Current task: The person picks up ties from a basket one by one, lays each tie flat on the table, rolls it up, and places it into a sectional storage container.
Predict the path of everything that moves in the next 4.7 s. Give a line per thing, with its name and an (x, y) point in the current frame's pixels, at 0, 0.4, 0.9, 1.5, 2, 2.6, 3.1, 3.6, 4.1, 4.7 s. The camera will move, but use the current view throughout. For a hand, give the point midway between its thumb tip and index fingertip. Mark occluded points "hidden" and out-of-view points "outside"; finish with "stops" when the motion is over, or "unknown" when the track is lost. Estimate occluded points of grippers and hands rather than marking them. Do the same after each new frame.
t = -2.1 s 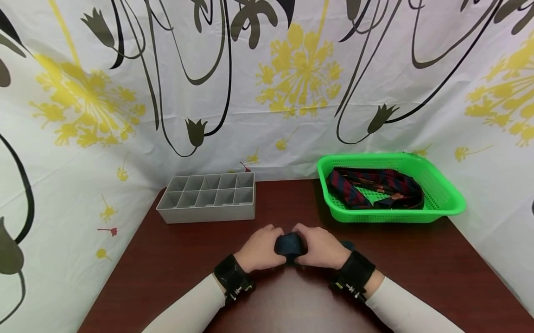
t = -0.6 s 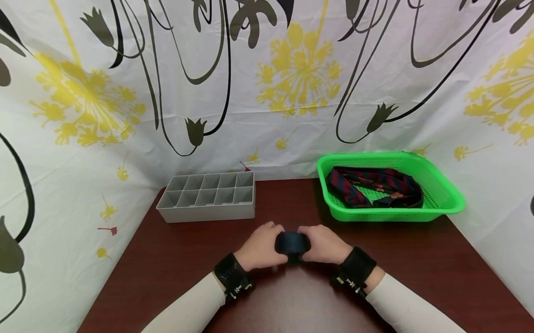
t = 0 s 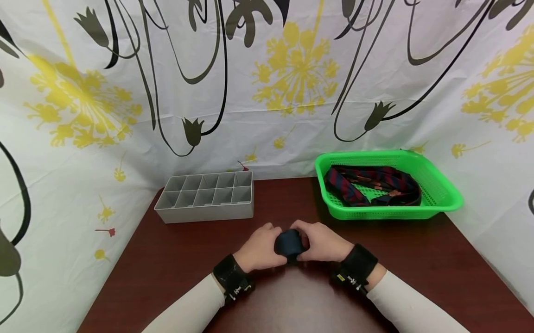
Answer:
dark blue tie: (289, 243) (289, 244) (292, 242) (285, 236) (282, 231) (284, 234) (282, 229) stops
left hand: (287, 251) (292, 246) (291, 236) (287, 234) (284, 231) (289, 235) stops
right hand: (298, 249) (302, 253) (301, 252) (293, 245) (293, 232) (295, 237) (300, 229) (298, 232) stops

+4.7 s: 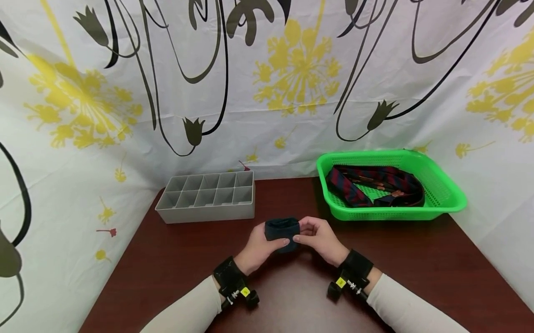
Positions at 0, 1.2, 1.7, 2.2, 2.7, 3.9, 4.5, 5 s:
dark blue tie: (282, 231) (258, 209) (163, 189) (163, 192) (168, 192) (174, 193) (178, 191) (179, 194)
left hand: (290, 232) (252, 207) (152, 188) (155, 193) (165, 193) (171, 195) stops

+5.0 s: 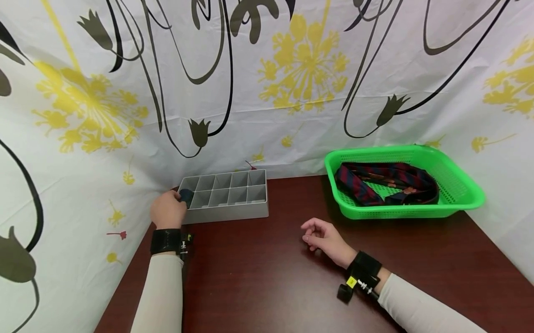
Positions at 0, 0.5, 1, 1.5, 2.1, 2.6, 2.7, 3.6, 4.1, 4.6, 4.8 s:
left hand: (180, 200) (183, 203) (184, 194) (188, 200) (175, 188) (251, 194) (262, 195) (351, 205) stops
right hand: (306, 234) (305, 235) (305, 236) (305, 236) (306, 235) (351, 193) (365, 185) (380, 195) (371, 199) (362, 203) (360, 203)

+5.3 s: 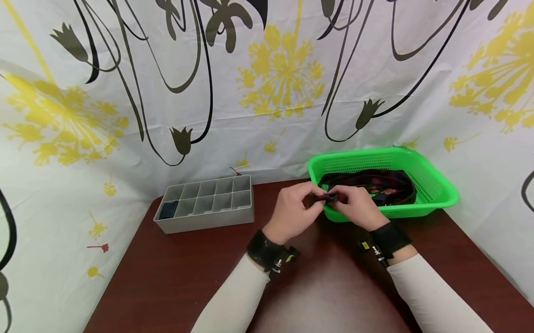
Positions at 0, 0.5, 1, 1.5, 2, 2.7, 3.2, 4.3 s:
red and navy striped tie: (355, 180) (326, 193) (295, 187) (269, 180) (276, 183) (258, 265) (266, 268) (289, 261)
left hand: (327, 199) (292, 198) (239, 177) (172, 165) (157, 181) (147, 243) (155, 249) (163, 246)
right hand: (331, 200) (330, 198) (336, 197) (356, 186) (397, 172) (351, 221) (366, 267) (404, 246)

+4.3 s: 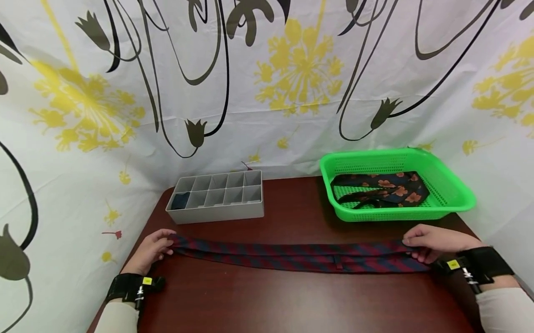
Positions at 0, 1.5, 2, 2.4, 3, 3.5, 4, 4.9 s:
red and navy striped tie: (300, 257) (304, 253) (304, 252) (287, 254) (269, 254) (278, 252) (271, 257) (331, 250)
left hand: (175, 237) (187, 242) (188, 242) (188, 242) (188, 244) (188, 244) (187, 243) (207, 251)
right hand: (417, 248) (438, 241) (401, 247) (296, 250) (279, 255) (290, 243) (292, 266) (254, 250)

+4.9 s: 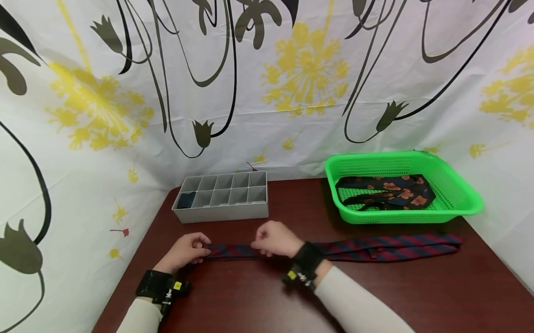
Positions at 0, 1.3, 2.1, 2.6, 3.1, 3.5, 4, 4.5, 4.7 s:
red and navy striped tie: (335, 251) (346, 250) (346, 249) (347, 249) (345, 250) (345, 250) (346, 250) (351, 250) (355, 250)
left hand: (212, 250) (231, 251) (227, 248) (233, 246) (237, 248) (239, 249) (239, 249) (261, 251) (265, 249)
right hand: (260, 250) (238, 254) (249, 251) (249, 250) (249, 247) (253, 248) (258, 251) (269, 244) (270, 241)

